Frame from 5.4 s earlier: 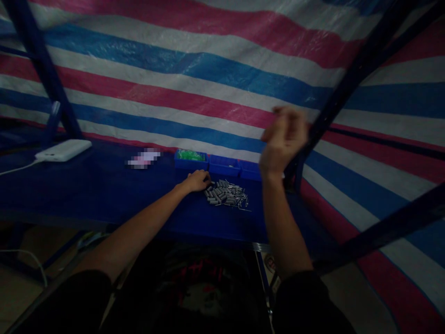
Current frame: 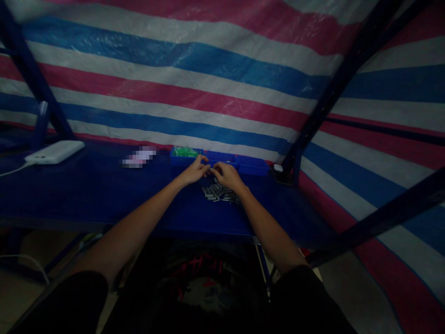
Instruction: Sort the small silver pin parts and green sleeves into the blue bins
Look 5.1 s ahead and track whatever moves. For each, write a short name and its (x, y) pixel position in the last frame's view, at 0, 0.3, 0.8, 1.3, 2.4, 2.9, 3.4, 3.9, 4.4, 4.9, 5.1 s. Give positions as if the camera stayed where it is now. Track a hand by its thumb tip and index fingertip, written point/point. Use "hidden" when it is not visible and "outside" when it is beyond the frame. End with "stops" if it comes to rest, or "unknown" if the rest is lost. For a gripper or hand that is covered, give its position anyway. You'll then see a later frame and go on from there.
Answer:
small silver pin: (210, 168) (211, 166) (227, 158) hidden hidden hidden hidden hidden hidden hidden hidden
thin silver pin: hidden hidden hidden hidden (209, 181) (211, 154) (213, 161) (209, 160) (212, 159) (217, 157) (216, 156)
left hand: (210, 167)/(209, 162) (210, 169)/(210, 166) (213, 179)/(209, 175) (204, 180)/(205, 177) (204, 182)/(205, 182) (207, 155)/(208, 156) (210, 159)/(210, 161) (208, 156)/(209, 161) (210, 156)/(209, 164) (211, 157)/(212, 157) (211, 156)/(212, 158)
right hand: (212, 170)/(212, 170) (214, 165)/(214, 170) (225, 161)/(226, 159) (225, 168)/(224, 166) (227, 161)/(225, 159) (227, 165)/(233, 161) (231, 168)/(232, 166) (227, 167)/(230, 164) (218, 164)/(217, 160) (223, 160)/(222, 162) (221, 160)/(220, 161)

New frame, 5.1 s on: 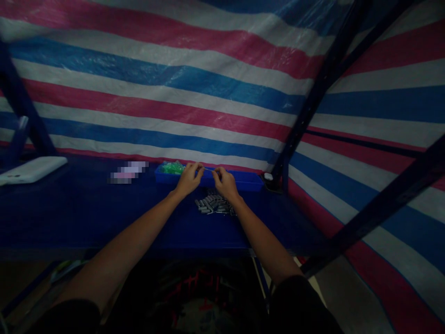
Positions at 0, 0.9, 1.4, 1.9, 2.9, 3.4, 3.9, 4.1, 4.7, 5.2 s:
small silver pin: hidden hidden (207, 192) (209, 190) (207, 175) stops
left hand: (204, 169)/(204, 171) (205, 196)/(206, 192) (205, 194)/(205, 193) (208, 191)/(207, 191) (204, 168)/(206, 174) (209, 174)/(209, 172) (206, 169)/(207, 175) (208, 174)/(209, 171) (207, 170)/(206, 177) (207, 174)/(208, 174)
right hand: (214, 172)/(213, 174) (243, 172)/(243, 171) (243, 172)/(244, 171) (240, 173)/(237, 169) (209, 176)/(209, 177) (212, 172)/(211, 179) (211, 173)/(211, 173) (212, 172)/(211, 175) (210, 174)/(210, 173) (210, 174)/(211, 169)

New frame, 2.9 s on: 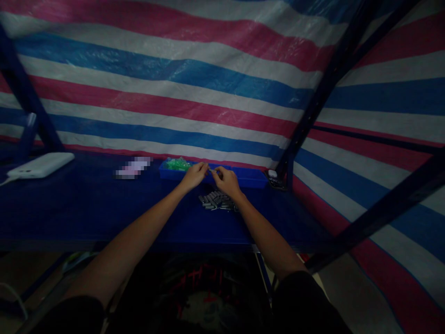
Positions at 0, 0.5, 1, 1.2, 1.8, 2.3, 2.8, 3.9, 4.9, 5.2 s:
small silver pin: (211, 171) (213, 168) (213, 168) (213, 168) (212, 168) (211, 168) (213, 168) (224, 173) hidden hidden
small silver pin: hidden hidden hidden hidden hidden hidden hidden (210, 185) (212, 173) (213, 170)
left hand: (208, 164)/(210, 171) (212, 170)/(213, 168) (210, 165)/(211, 172) (212, 170)/(212, 167) (211, 166)/(210, 173) (211, 170)/(211, 170) (210, 165)/(212, 173) (211, 187)/(209, 186) (211, 173)/(210, 176) (210, 169)/(210, 176)
right hand: (213, 172)/(212, 173) (215, 169)/(215, 175) (215, 169)/(214, 169) (216, 168)/(215, 171) (214, 170)/(214, 170) (214, 170)/(215, 166) (215, 170)/(213, 167) (225, 172)/(226, 171) (215, 173)/(215, 173) (215, 173)/(214, 169)

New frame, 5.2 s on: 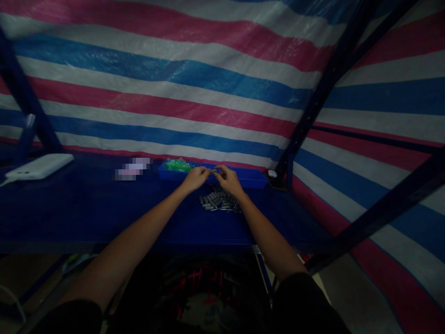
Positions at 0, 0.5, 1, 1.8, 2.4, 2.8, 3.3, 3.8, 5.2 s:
left hand: (210, 169)/(209, 177) (212, 174)/(211, 172) (213, 174)/(213, 169) (210, 166)/(210, 177) (211, 169)/(212, 170) (214, 172)/(216, 169) (212, 168)/(213, 171) (210, 191)/(216, 189) (210, 169)/(211, 172)
right hand: (215, 174)/(214, 170) (215, 171)/(215, 174) (216, 170)/(214, 174) (213, 174)/(212, 170) (214, 172)/(213, 170) (218, 168)/(216, 176) (217, 169)/(215, 174) (231, 169)/(230, 170) (213, 174)/(212, 169)

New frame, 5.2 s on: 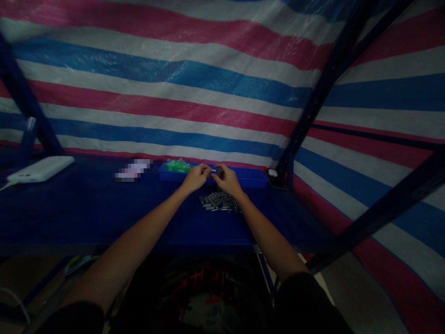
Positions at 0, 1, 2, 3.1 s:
small silver pin: (213, 171) (213, 169) (215, 178) (247, 165)
left hand: (211, 169)/(212, 172) (210, 167)/(212, 176) (210, 181)/(212, 182) (219, 188)/(218, 188)
right hand: (213, 175)/(213, 170) (216, 170)/(215, 171) (217, 174)/(218, 175) (246, 164)/(244, 166)

